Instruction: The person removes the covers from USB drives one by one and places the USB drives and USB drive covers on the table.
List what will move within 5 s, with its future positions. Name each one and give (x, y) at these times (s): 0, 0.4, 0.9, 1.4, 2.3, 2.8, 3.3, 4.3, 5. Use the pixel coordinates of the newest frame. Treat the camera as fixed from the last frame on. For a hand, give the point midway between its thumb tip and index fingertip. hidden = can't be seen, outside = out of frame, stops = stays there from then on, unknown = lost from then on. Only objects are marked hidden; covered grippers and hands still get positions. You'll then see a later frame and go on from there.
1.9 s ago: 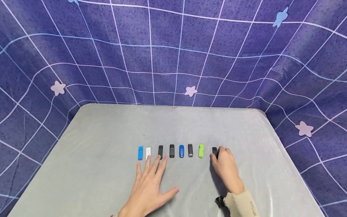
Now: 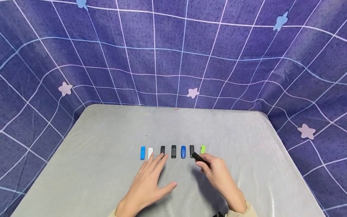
black USB drive: (201, 160) (192, 168) (187, 180) (187, 185) (184, 187) (185, 183) stops
black USB drive cap: (194, 155) (184, 165) (178, 178) (177, 182) (175, 188) hidden hidden hidden hidden
left hand: (169, 169) (173, 169) (174, 182) (174, 189) (169, 182) (171, 188) (175, 187) (172, 186) (173, 189)
right hand: (191, 162) (182, 171) (176, 184) (174, 192) (173, 193) (173, 188) (171, 189) (168, 185) (172, 187)

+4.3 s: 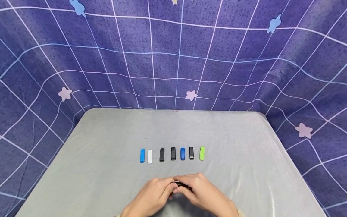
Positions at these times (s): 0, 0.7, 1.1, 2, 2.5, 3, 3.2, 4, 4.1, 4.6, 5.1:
left hand: (171, 189) (173, 192) (171, 192) (171, 192) (170, 192) (171, 192) (171, 194) (170, 191) (170, 191) (170, 194) (168, 197)
right hand: (167, 187) (171, 190) (174, 192) (171, 191) (171, 191) (172, 191) (173, 193) (175, 187) (175, 187) (176, 190) (176, 193)

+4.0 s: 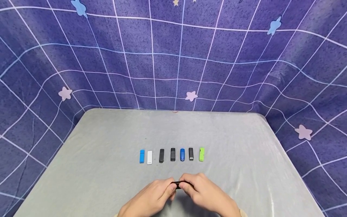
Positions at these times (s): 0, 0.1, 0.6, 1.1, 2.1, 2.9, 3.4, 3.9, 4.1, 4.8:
black USB drive: (182, 183) (181, 184) (181, 186) (180, 190) (184, 180) (184, 180) (185, 181) (185, 182) (185, 183) (185, 185)
left hand: (170, 191) (170, 192) (169, 195) (167, 197) (171, 186) (174, 183) (174, 187) (174, 188) (174, 190) (172, 192)
right hand: (175, 188) (175, 188) (175, 191) (175, 194) (172, 182) (171, 182) (173, 183) (173, 185) (175, 187) (178, 187)

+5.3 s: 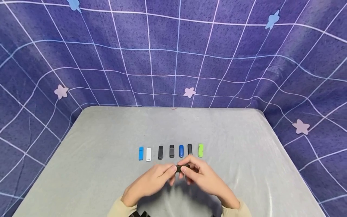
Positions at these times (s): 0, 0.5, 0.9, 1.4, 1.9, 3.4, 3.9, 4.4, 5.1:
black USB drive: (184, 167) (184, 151) (185, 148) (183, 143) (184, 142) (185, 141) (184, 144) (185, 142) (185, 141)
left hand: (172, 174) (172, 157) (173, 153) (172, 146) (174, 146) (174, 147) (175, 148) (174, 147) (172, 147)
right hand: (176, 168) (176, 152) (175, 149) (174, 142) (175, 142) (174, 142) (173, 146) (175, 142) (176, 142)

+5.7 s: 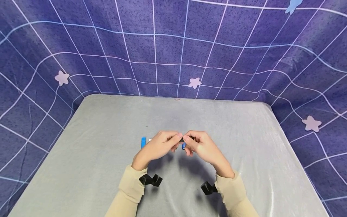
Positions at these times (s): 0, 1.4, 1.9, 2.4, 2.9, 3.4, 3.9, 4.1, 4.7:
black USB drive: (187, 138) (190, 135) (189, 134) (187, 136) (188, 137) (189, 145) (219, 131) (211, 130) (215, 126)
black USB drive cap: hidden (184, 133) (181, 134) hidden hidden hidden hidden (165, 135) (191, 122)
left hand: (176, 142) (171, 134) (176, 130) (178, 137) (177, 141) (175, 150) (158, 136) (167, 133) (188, 122)
right hand: (179, 142) (186, 137) (182, 134) (178, 137) (176, 137) (179, 149) (213, 131) (207, 130) (212, 124)

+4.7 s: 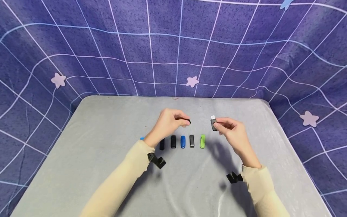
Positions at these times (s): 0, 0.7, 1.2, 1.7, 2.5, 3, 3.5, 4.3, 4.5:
black USB drive cap: (189, 121) (201, 121) (208, 121) (211, 124) stops
left hand: (187, 121) (200, 115) (205, 119) (208, 123) (209, 123) (209, 122) (209, 121) (203, 126) (197, 134)
right hand: (210, 122) (212, 119) (213, 121) (214, 125) (214, 128) (214, 128) (215, 128) (215, 135) (213, 136)

